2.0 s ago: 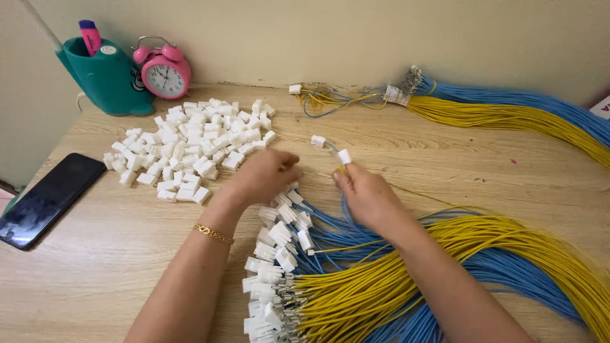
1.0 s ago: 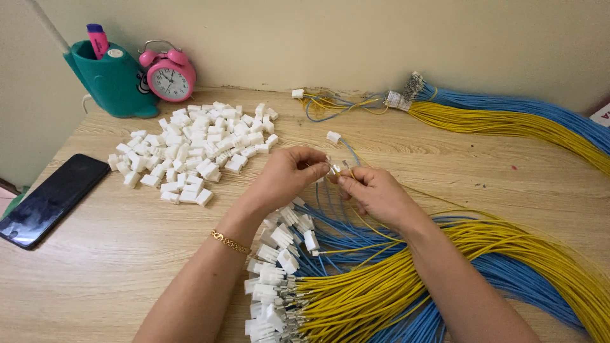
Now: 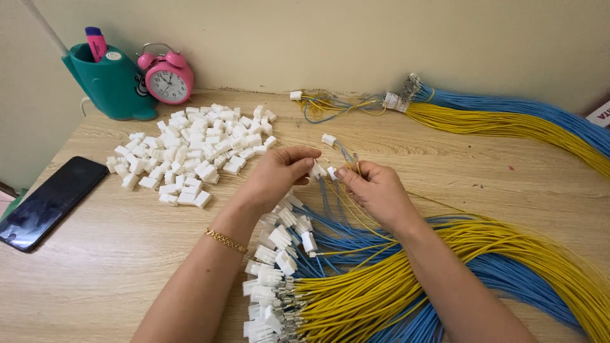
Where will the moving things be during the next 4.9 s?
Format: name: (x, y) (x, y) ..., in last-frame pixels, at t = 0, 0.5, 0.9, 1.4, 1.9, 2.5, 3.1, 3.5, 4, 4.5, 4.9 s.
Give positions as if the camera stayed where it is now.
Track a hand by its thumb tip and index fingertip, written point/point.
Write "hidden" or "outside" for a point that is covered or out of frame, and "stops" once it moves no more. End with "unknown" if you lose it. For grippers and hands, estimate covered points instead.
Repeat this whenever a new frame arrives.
white connector with blue and yellow wires: (329, 140) (329, 140) (329, 139) (329, 140) (328, 139) (329, 140) (327, 140) (319, 145) (361, 124) (400, 116) (361, 119)
white connector with blue and yellow wires: (332, 172) (332, 172) (333, 173) (332, 174) (329, 175) (330, 175) (359, 158) (375, 148) (392, 138) (418, 139) (362, 135)
white connector with blue wire: (315, 171) (315, 164) (315, 165) (315, 164) (316, 168) (321, 169) (327, 171) (320, 176) (378, 143) (401, 139) (348, 140)
white connector with blue wire: hidden hidden hidden hidden hidden hidden hidden hidden hidden (290, 183) (296, 171)
small bunch of yellow wires with metal terminals: (349, 172) (356, 174) (356, 176) (358, 175) (352, 181) (351, 183) (343, 176) (318, 187) (356, 169) (388, 153) (340, 155)
left hand: (312, 162)/(317, 154) (309, 158)/(316, 153) (309, 159)/(314, 154) (312, 164)/(318, 155) (311, 160)/(319, 161) (319, 157)/(319, 164) (328, 162)/(327, 162) (320, 158)/(321, 155) (309, 201)/(304, 186) (286, 185)/(292, 177) (298, 172)/(305, 166)
right hand: (340, 170)/(342, 177) (338, 180)/(340, 178) (342, 178)/(345, 180) (344, 176)/(348, 179) (341, 180)/(346, 181) (340, 177)/(350, 184) (335, 176)/(337, 178) (322, 195)/(325, 197) (379, 185)/(372, 180) (385, 155)/(392, 160) (332, 159)/(331, 168)

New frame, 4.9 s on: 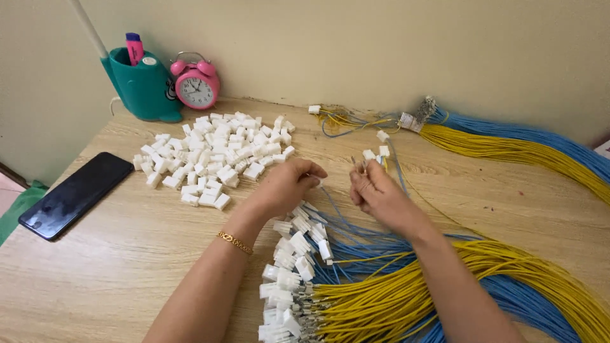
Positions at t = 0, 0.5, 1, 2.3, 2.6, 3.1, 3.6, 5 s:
white connector with blue wire: (315, 181) (341, 183) (335, 178) (341, 177) (344, 179) (352, 184) (352, 182) (372, 166)
small bunch of yellow wires with metal terminals: (359, 169) (364, 180) (365, 182) (367, 186) (366, 187) (360, 185) (362, 184) hidden
left hand: (317, 182)/(323, 177) (337, 178)/(337, 173) (324, 179)/(329, 170) (324, 175)/(331, 170) (325, 176)/(330, 170) (334, 183)/(336, 176) (335, 178)/(336, 172) (292, 209)/(306, 200)
right hand: (352, 172)/(350, 180) (346, 186)/(350, 184) (353, 184)/(352, 182) (351, 183)/(355, 181) (349, 186)/(353, 184) (350, 189)/(351, 191) (352, 184)/(350, 190) (369, 190)/(369, 190)

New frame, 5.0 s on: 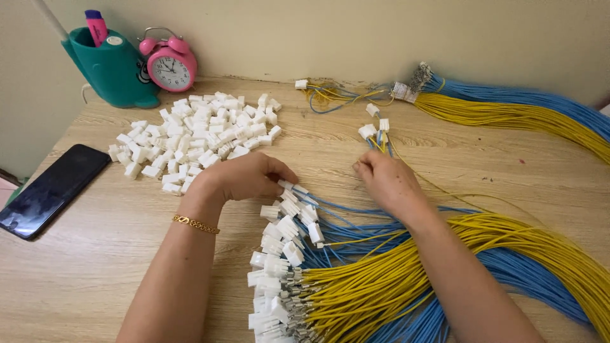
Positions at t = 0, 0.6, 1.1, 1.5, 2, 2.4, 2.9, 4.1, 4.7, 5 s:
white connector with blue wire: (286, 185) (287, 182) (311, 158) (318, 152) (320, 154) (316, 155) (318, 156) (326, 159) (337, 143) (337, 143)
left hand: (279, 192)/(294, 182) (281, 186)/(293, 174) (306, 157)/(315, 148) (319, 161)/(322, 139) (315, 154)/(317, 144) (314, 158)/(314, 142) (315, 161)/(315, 145) (326, 164)/(326, 146) (312, 200)/(315, 195) (310, 195)/(314, 192)
right hand: (359, 167)/(360, 167) (349, 163)/(343, 162) (345, 154)/(342, 156) (338, 161)/(337, 163) (342, 158)/(341, 160) (341, 168)/(341, 169) (340, 167)/(345, 168) (340, 165)/(337, 169) (366, 173)/(367, 167) (342, 257)/(345, 245)

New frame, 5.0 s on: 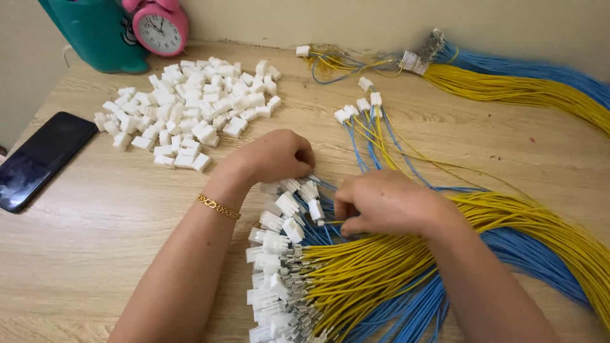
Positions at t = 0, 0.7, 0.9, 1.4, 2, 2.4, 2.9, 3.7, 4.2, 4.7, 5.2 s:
white connector with blue wire: hidden (316, 142) (319, 141) (329, 129) (321, 129) (318, 124) (320, 126) stops
yellow wire with metal terminal: (338, 222) (331, 146) (344, 141) (343, 138) (339, 136) (347, 129) stops
left hand: (310, 169)/(315, 166) (315, 137)/(319, 124) (319, 134)/(319, 120) (324, 123)/(325, 112) (321, 123)/(320, 117) (315, 120)/(314, 108) (314, 123)/(317, 110) stops
right hand: (343, 233)/(347, 222) (335, 149)/(331, 146) (348, 137)/(347, 136) (348, 133)/(344, 137) (344, 134)/(340, 137) (353, 136)/(350, 136) stops

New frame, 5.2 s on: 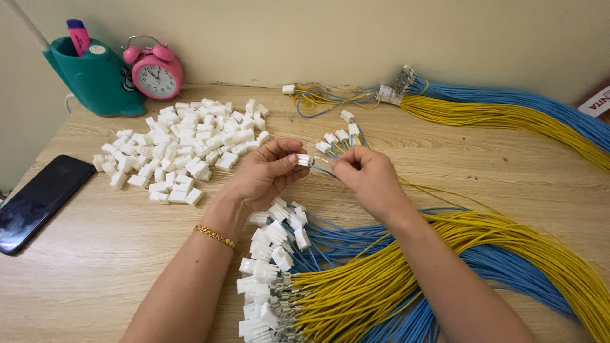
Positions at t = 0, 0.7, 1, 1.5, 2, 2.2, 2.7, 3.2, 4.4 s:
white connector with blue wire: (303, 160) (307, 160) (313, 164) (315, 166) (308, 168) (303, 174) (304, 173) (304, 173) hidden
white connector with blue wire: hidden hidden hidden hidden hidden (288, 176) (295, 165) (298, 159) (300, 161)
yellow wire with metal terminal: (329, 162) (327, 167) (325, 171) (325, 170) (325, 175) (320, 177) hidden hidden hidden
yellow wire with metal terminal: hidden hidden hidden hidden hidden hidden hidden (322, 277) (318, 171)
left hand: (296, 158)/(298, 146) (300, 157)/(299, 144) (308, 160)/(307, 148) (310, 161)/(310, 149) (300, 167)/(303, 156) (297, 166)/(300, 158) (292, 164)/(299, 154) (291, 154)/(296, 147) (297, 164)/(303, 149)
right hand: (335, 167)/(335, 169) (331, 170)/(335, 173) (326, 174)/(327, 174) (329, 173)/(326, 173) (318, 221)/(321, 220) (322, 199)/(325, 198) (333, 197)/(335, 192) (326, 278)/(330, 274) (328, 176)/(327, 179)

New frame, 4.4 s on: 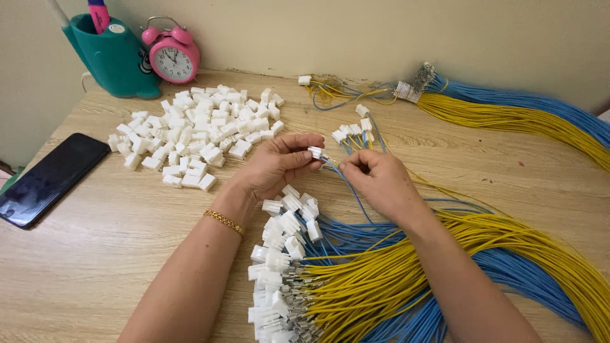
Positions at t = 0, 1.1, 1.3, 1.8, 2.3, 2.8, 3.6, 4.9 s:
white connector with blue wire: (315, 152) (316, 152) (316, 152) (316, 154) (320, 156) (320, 156) (328, 161) (335, 152)
yellow wire with metal terminal: (335, 163) (338, 158) (337, 159) (337, 163) (341, 167) (338, 161) (338, 163) (352, 168)
left hand: (313, 156)/(319, 140) (311, 156)/(317, 142) (310, 156)/(317, 142) (313, 158)/(319, 144) (317, 160)/(322, 146) (318, 159)/(323, 148) (324, 163)/(329, 150) (325, 175)/(330, 169)
right hand: (344, 169)/(342, 172) (345, 164)/(347, 165) (345, 162)/(347, 166) (343, 165)/(347, 170) (348, 167)/(353, 175) (347, 163)/(350, 168) (343, 161)/(341, 163) (352, 203)/(359, 206)

